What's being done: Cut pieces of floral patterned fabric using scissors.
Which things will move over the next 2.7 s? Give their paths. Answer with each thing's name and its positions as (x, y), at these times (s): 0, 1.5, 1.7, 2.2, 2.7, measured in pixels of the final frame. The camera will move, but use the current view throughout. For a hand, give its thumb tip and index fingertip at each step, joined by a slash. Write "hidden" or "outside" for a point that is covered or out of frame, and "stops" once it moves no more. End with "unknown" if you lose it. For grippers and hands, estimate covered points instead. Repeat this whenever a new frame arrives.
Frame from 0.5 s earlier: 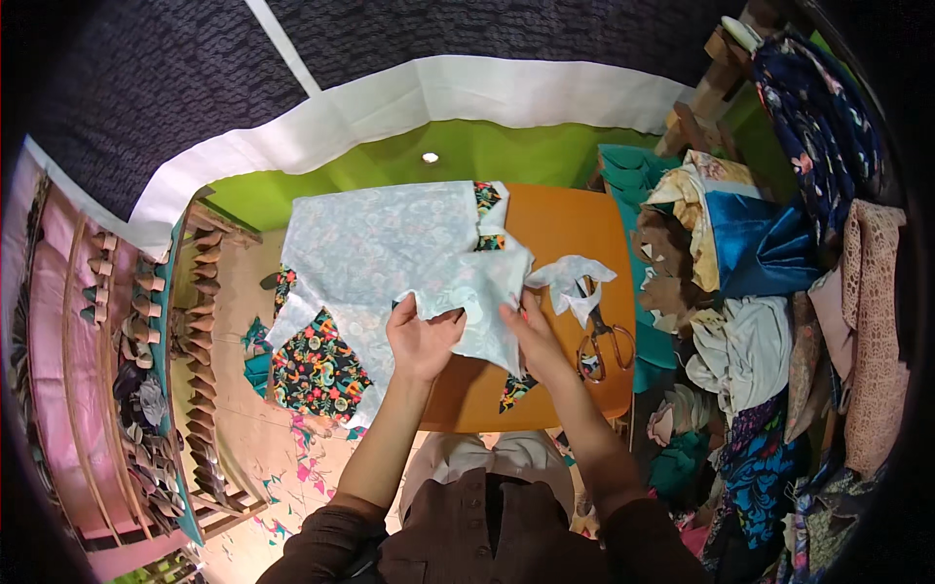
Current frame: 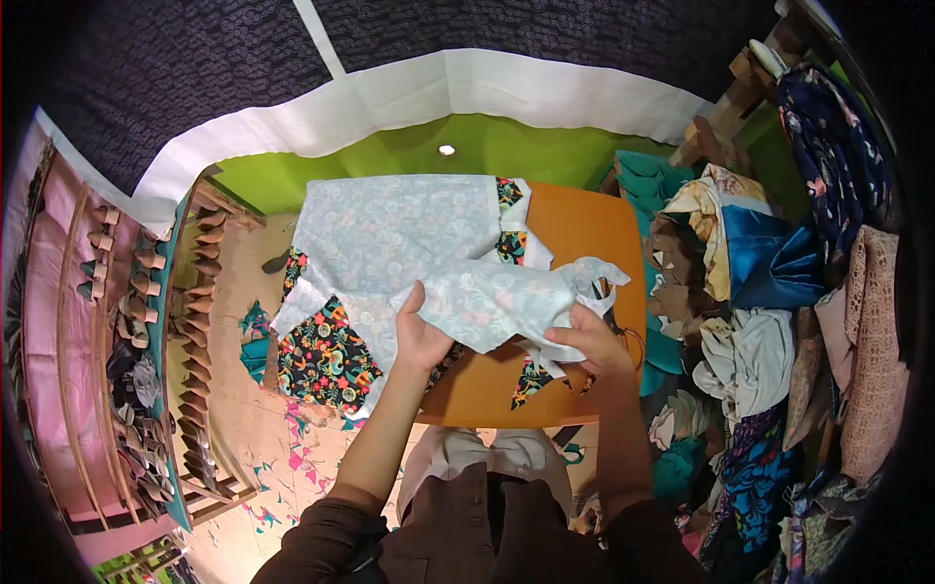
floral fabric with white backing: (416, 280) (437, 276) (433, 277) (436, 274) (426, 270)
large tailor scissors: (625, 339) (612, 338) (613, 344) (624, 367) (538, 401)
left hand: (406, 281)/(446, 267) (473, 315)/(499, 308) (481, 316)/(497, 309) (498, 317)/(504, 315) (490, 307)/(480, 291)
right hand: (550, 330)/(543, 296) (609, 362)/(622, 343) (606, 365)/(624, 350) (616, 373)/(606, 377) (560, 420)/(511, 397)

